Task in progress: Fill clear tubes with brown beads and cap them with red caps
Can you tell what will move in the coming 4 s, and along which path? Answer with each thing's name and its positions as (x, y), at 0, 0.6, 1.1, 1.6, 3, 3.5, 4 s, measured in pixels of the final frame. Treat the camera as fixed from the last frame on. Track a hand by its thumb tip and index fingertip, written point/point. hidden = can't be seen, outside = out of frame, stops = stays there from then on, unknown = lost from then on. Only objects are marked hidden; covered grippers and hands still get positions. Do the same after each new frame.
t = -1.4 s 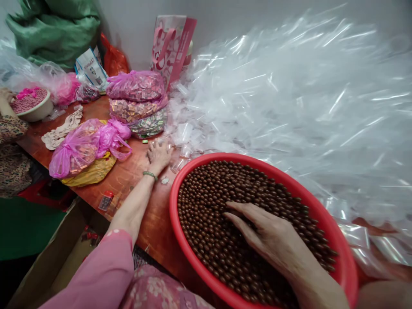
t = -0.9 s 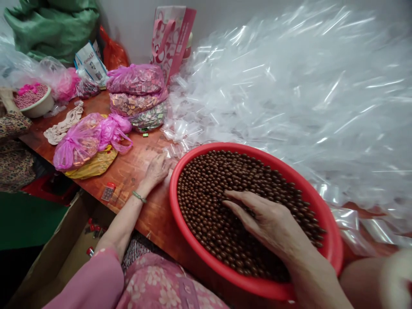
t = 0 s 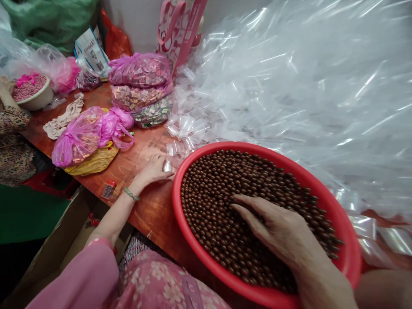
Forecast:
bunch of clear plastic tubes: hidden hidden hidden hidden (274, 113) (290, 110) (268, 152)
left hand: (170, 169)/(168, 160) (188, 163)/(180, 139) (220, 192)/(230, 175) (194, 191)/(215, 189) (258, 88)/(249, 111) (295, 72)/(278, 103) (280, 122)/(257, 139)
right hand: (239, 205)/(232, 198) outside outside (346, 178)/(339, 161) unknown

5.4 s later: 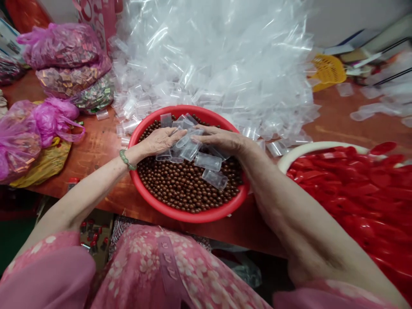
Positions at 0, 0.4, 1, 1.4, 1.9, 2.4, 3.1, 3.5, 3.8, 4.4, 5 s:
bunch of clear plastic tubes: (188, 143) (188, 143) (183, 134) (175, 126) (182, 129) stops
clear plastic tube: hidden hidden (190, 152) (182, 148) (173, 170) (179, 168) (190, 165) (198, 178) (190, 175) (179, 166) (185, 163)
left hand: (189, 129)/(179, 143) (190, 124)/(177, 140) (196, 173)/(184, 173) (189, 150)/(184, 151) (166, 173)/(168, 168) (174, 169)/(176, 170) (198, 180)/(196, 162) (199, 183)/(207, 179) (194, 180)/(201, 182) (184, 186)/(194, 162) (181, 140)/(195, 160)
right hand: (190, 140)/(183, 136) (191, 141)/(189, 123) (201, 163)/(202, 145) (191, 136)/(190, 127) (212, 174)/(207, 171) (200, 166)/(198, 172) (234, 166)/(224, 158) (206, 183)/(208, 169) (192, 180)/(198, 174) (264, 172)/(261, 164) (368, 207)/(360, 206)

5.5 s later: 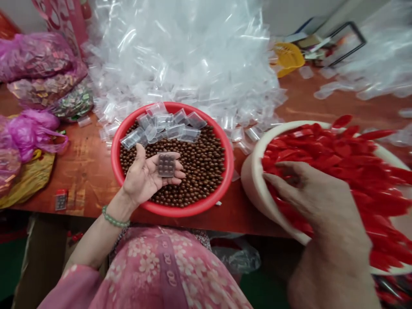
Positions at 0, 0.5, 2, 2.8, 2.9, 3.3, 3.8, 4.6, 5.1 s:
clear plastic tube: (166, 166) (167, 169) (143, 176) (141, 174) (141, 172) (142, 175) (149, 183) (151, 182) (154, 179)
red plastic cap: hidden (289, 164) (165, 174) (160, 173) (160, 172) (174, 161) (147, 172) (151, 171) (153, 170)
left hand: (139, 141)/(179, 157) (142, 144)/(179, 160) (161, 177)/(161, 171) (160, 172)/(158, 169) (161, 171)/(157, 169) (162, 175)/(160, 178) (174, 189)/(159, 196) (172, 191)/(158, 194) (174, 188)/(159, 192)
right hand: (266, 176)/(272, 172) (261, 169)/(272, 157) (170, 172)/(169, 167) (161, 176)/(157, 172) (161, 177)/(152, 172) (171, 165)/(165, 154) (150, 173)/(145, 168) (155, 176)/(151, 172) (150, 188)/(151, 165)

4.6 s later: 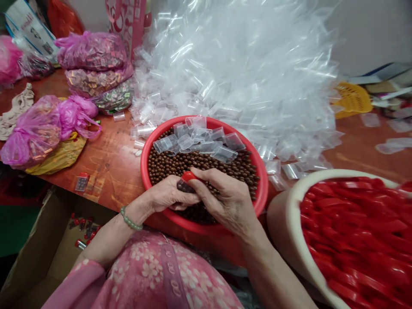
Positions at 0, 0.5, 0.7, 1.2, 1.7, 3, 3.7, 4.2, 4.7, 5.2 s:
clear plastic tube: (185, 186) (187, 184) (186, 184) (184, 188) (184, 199) hidden hidden hidden hidden hidden
red plastic cap: (189, 176) (189, 175) (188, 176) (190, 174) (185, 187) hidden hidden hidden hidden hidden
clear plastic tube: hidden hidden hidden hidden hidden (188, 172) hidden hidden (203, 173) (196, 168)
clear plastic tube: hidden hidden hidden hidden hidden (205, 162) (216, 180) (212, 179) (207, 179) (200, 177)
left hand: (212, 201)/(186, 200) (213, 198)/(188, 198) (211, 202)/(189, 198) (190, 162)/(192, 192) (181, 173)/(182, 189) (205, 181)/(194, 161) (173, 165)/(170, 169) (179, 175)/(183, 175) (206, 186)/(208, 172) (204, 183)/(205, 170)
right hand: (193, 182)/(189, 177) (179, 192)/(186, 169) (181, 193)/(185, 173) (176, 192)/(184, 167) (181, 203)/(180, 179) (201, 173)/(194, 155) (226, 176)/(222, 181) (204, 185)/(200, 179) (205, 185)/(203, 173) (197, 184)/(195, 175)

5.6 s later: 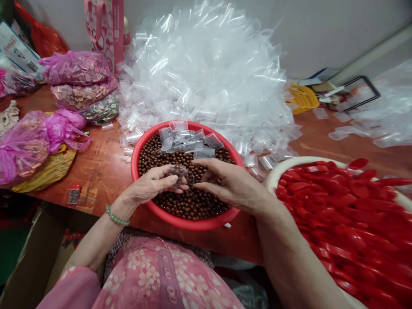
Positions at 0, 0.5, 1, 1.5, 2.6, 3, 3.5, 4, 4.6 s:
clear plastic tube: (176, 173) (174, 182) (171, 175) (188, 177) (179, 178) (174, 187) (175, 192) stops
red plastic cap: hidden hidden hidden hidden (219, 188) (196, 192) (197, 181) (182, 185) (181, 182)
left hand: (182, 179)/(187, 175) (180, 190)/(188, 184) (181, 171)/(184, 171) (198, 178)/(196, 172) (201, 183)/(188, 177) (198, 194)/(188, 191) (198, 202)/(186, 196) (201, 212)/(186, 205) (203, 209)/(187, 203)
right hand: (195, 182)/(188, 165) (176, 183)/(182, 182) (221, 194)/(218, 183) (312, 210)/(308, 209) (215, 193)/(219, 183) (194, 197)/(187, 186) (198, 182)/(205, 180) (183, 186)/(187, 183) (184, 186)/(181, 181)

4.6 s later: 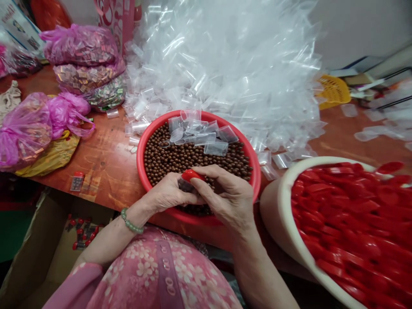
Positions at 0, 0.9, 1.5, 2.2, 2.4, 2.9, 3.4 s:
clear plastic tube: (185, 185) (190, 182) (194, 207) hidden hidden hidden hidden
red plastic cap: (191, 175) (191, 175) (195, 199) hidden hidden hidden hidden
left hand: (214, 204)/(194, 197) (214, 198)/(201, 196) (227, 230)/(204, 222) unknown
right hand: (194, 179)/(191, 173) (184, 194)/(189, 166) (186, 226)/(191, 193) (195, 176)/(195, 165) (194, 177)/(194, 166) (193, 180)/(190, 167) (191, 182)/(184, 165)

